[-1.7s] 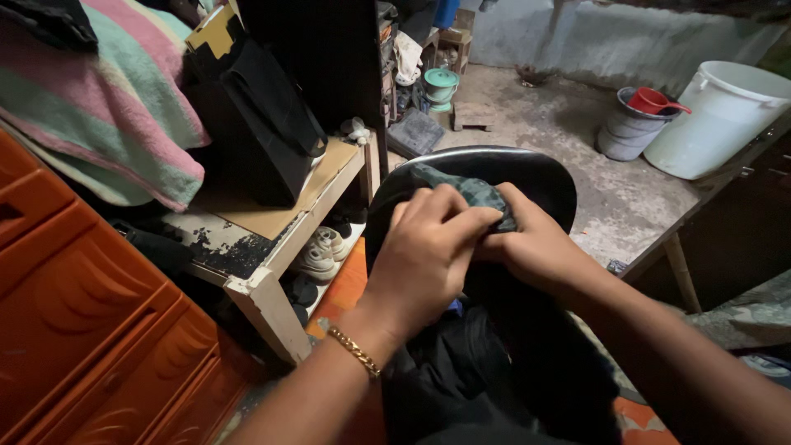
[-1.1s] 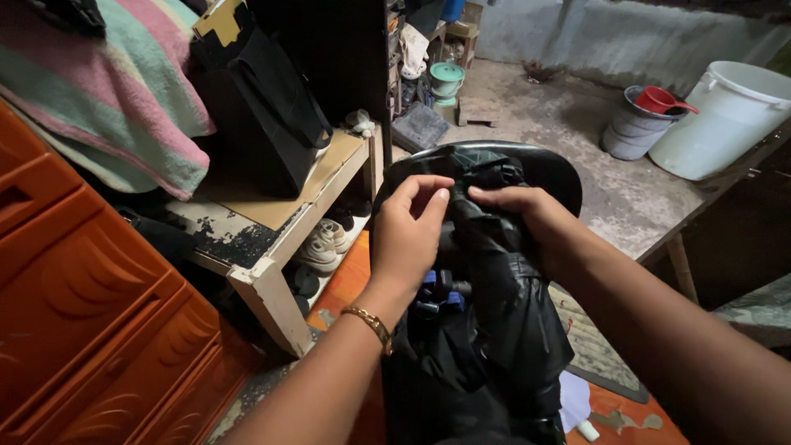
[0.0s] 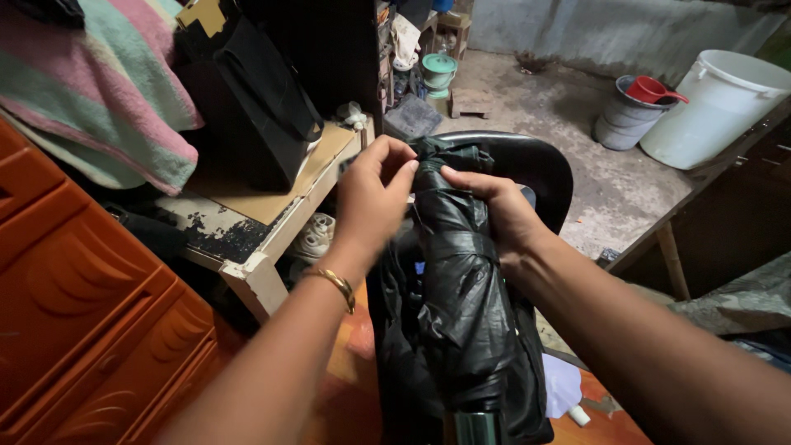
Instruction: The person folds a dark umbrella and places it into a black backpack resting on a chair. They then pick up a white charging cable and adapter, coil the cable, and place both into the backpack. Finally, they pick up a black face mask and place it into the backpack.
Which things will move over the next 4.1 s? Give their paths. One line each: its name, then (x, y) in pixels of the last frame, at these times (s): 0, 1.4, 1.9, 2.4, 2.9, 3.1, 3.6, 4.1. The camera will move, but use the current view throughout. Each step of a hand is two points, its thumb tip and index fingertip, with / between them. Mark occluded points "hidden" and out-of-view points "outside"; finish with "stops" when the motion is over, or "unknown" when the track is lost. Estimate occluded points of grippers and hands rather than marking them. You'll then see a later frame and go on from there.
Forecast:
black folding umbrella: (465, 303) (436, 312) (438, 299) (439, 297) (445, 301) (448, 306) (434, 304) (413, 300)
green patterned umbrella sleeve: (447, 156) (429, 177) (417, 159) (376, 161) (379, 155) (391, 158) (407, 166) (383, 159)
left hand: (410, 168)/(406, 165) (424, 168)/(424, 161) (381, 175)/(387, 154) (385, 194)/(386, 189) (389, 190)/(387, 180) (397, 191)/(397, 183) (380, 200)/(376, 180) (372, 165)/(382, 165)
right hand: (447, 170)/(429, 186) (430, 182)/(428, 170) (433, 174)/(419, 182) (445, 183)/(424, 190) (474, 154)/(431, 188) (415, 179)/(406, 183) (406, 195)/(428, 174) (429, 172)/(405, 163)

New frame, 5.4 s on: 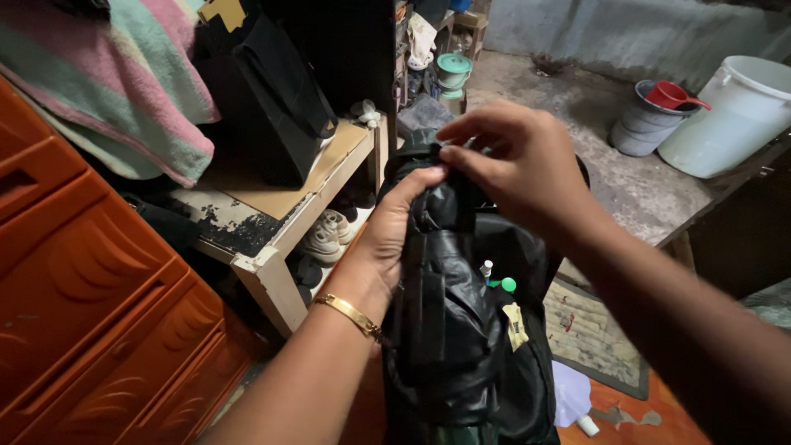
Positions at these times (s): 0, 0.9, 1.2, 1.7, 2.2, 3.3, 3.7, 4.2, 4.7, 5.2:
black folding umbrella: (442, 309) (453, 321) (447, 331) (430, 354) (405, 408) (428, 427) (436, 415) (433, 393) stops
green patterned umbrella sleeve: (421, 146) (428, 170) (428, 192) (397, 215) (367, 256) (407, 270) (415, 282) (395, 266) (405, 259) (402, 266)
left hand: (439, 170)/(455, 175) (439, 193)/(454, 193) (434, 202)/(450, 205) (399, 230)/(392, 219) (359, 286)/(325, 289) (401, 308)/(380, 305) (409, 305)/(410, 297) (410, 276)/(412, 280) (429, 286)/(407, 274) (428, 289)/(379, 277)
right hand: (451, 157)/(443, 141) (466, 204)/(462, 192) (473, 221)/(468, 210) (430, 253)/(429, 242) (390, 301)/(378, 288) (417, 323)/(419, 317) (439, 313)/(424, 309) (436, 288)/(424, 284) (441, 270)/(440, 266) (434, 292)/(432, 288)

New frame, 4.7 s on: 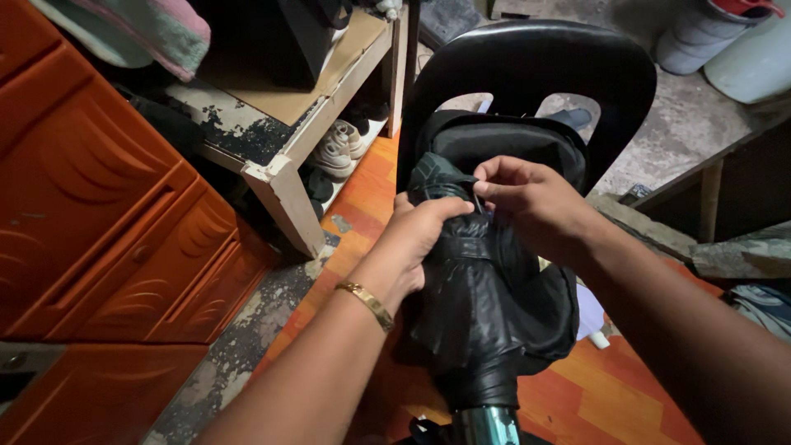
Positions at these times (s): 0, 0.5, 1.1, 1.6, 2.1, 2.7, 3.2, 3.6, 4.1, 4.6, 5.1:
black folding umbrella: (470, 315) (465, 315) (468, 317) (465, 308) (455, 300) (432, 300) (442, 291) (444, 296) (444, 304) (446, 305) (458, 312)
green patterned umbrella sleeve: (436, 176) (432, 184) (428, 175) (430, 173) (428, 162) (421, 120) (435, 116) (436, 108) (398, 105) (401, 113) (412, 131)
left hand: (464, 205)/(435, 194) (460, 209)/(402, 197) (471, 215)/(399, 193) (443, 204)/(416, 194) (423, 193)/(410, 197) (382, 187)/(413, 191) (404, 192)/(399, 173) (399, 183)/(392, 180) (385, 205)/(389, 199) (417, 178)/(409, 175) (432, 202)/(428, 201)
right hand: (477, 188)/(477, 184) (470, 212)/(467, 208) (451, 177)/(453, 183) (454, 191)/(457, 188) (471, 187)/(456, 179) (443, 170)/(411, 200) (417, 170)/(407, 198) (443, 182)/(430, 204) (423, 181)/(402, 206) (409, 198)/(426, 200) (430, 210)/(427, 216)

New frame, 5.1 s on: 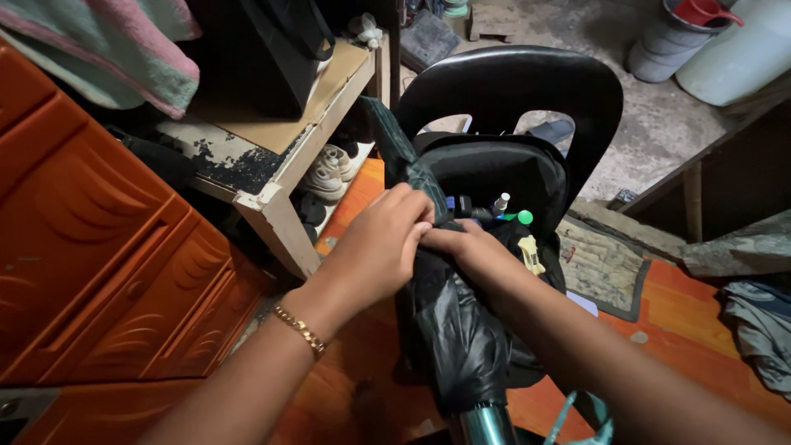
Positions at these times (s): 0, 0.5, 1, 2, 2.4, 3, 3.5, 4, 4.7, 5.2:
black folding umbrella: (455, 331) (449, 317) (472, 316) (495, 317) (496, 314) (491, 319) (497, 319) (503, 313) (495, 301) (480, 325)
green patterned umbrella sleeve: (403, 158) (401, 156) (407, 152) (392, 148) (416, 149) (416, 149) (408, 152) (437, 149) (460, 141) (442, 168)
left hand: (424, 226)/(420, 224) (402, 220)/(401, 218) (424, 202)/(419, 207) (437, 216)/(430, 205) (440, 196)/(430, 204) (471, 209)/(474, 195) (490, 205)/(477, 203) (470, 202)/(464, 196) (459, 197)/(455, 197) (434, 232)/(434, 232)
right hand: (423, 232)/(421, 238) (459, 231)/(444, 222) (441, 212)/(445, 220) (465, 213)/(448, 231) (461, 217)/(446, 234) (465, 228)/(458, 252) (474, 223)/(461, 233) (486, 213)/(467, 222) (476, 194)/(463, 223) (465, 225)/(460, 251)

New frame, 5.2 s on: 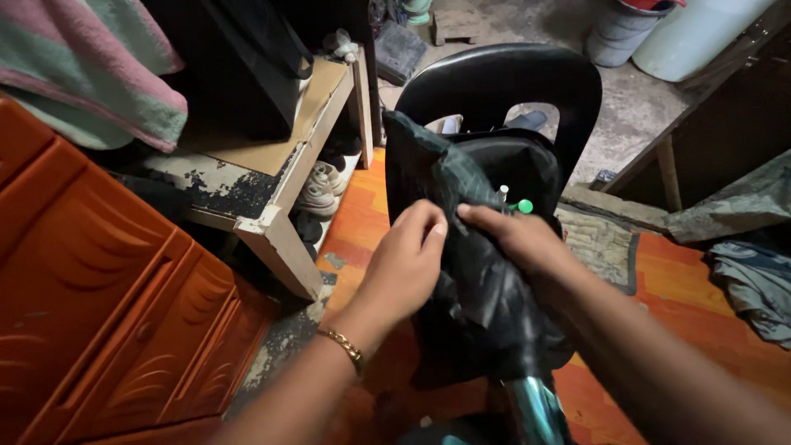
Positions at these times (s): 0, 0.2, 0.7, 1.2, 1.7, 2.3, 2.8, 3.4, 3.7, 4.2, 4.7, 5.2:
black folding umbrella: (494, 309) (488, 309) (481, 324) (480, 319) (457, 308) (466, 308) (474, 302) (468, 309) (462, 302) (465, 297) (461, 291) (462, 283)
green patterned umbrella sleeve: (439, 161) (436, 164) (408, 167) (407, 153) (386, 144) (418, 138) (419, 129) (411, 145) (405, 137) (418, 134) (412, 136) (414, 109)
left hand: (439, 224)/(438, 225) (455, 210)/(441, 200) (433, 209)/(435, 203) (429, 215)/(436, 213) (419, 201)/(417, 187) (418, 200)/(416, 193) (429, 191)/(432, 184) (428, 209)/(426, 192) (414, 194)/(406, 190) (416, 192)/(415, 192) (404, 207)/(398, 208) (405, 211)/(402, 207)
right hand: (467, 214)/(465, 240) (457, 207)/(449, 218) (443, 225)/(428, 246) (455, 215)/(438, 226) (430, 203)/(421, 222) (432, 206)/(419, 234) (453, 198)/(431, 213) (441, 207)/(425, 230) (439, 201)/(424, 221) (438, 195)/(455, 212) (477, 179)/(440, 206) (475, 177)/(469, 174)

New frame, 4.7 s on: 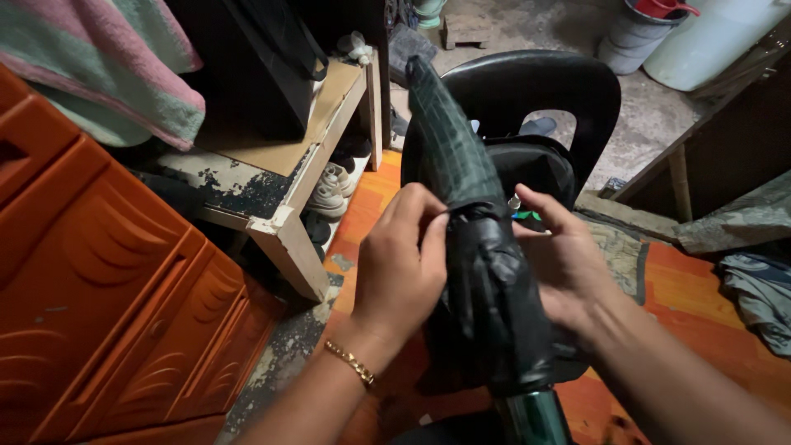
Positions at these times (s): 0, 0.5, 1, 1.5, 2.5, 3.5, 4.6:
black folding umbrella: (497, 307) (495, 297) (507, 300) (502, 304) (510, 330) (506, 308) (498, 304)
green patterned umbrella sleeve: (450, 142) (451, 114) (469, 107) (467, 116) (470, 169) (447, 133) (446, 158)
left hand: (439, 216)/(433, 216) (435, 219)/(433, 215) (446, 217)/(440, 208) (442, 225)/(431, 225) (449, 288)/(439, 282) (516, 265)/(466, 221) (477, 227)/(455, 226)
right hand: (516, 189)/(474, 216) (514, 187)/(506, 183) (532, 183)/(523, 153) (521, 190)/(517, 183) (534, 257)/(516, 249) (525, 217)/(522, 202) (509, 237)/(512, 225)

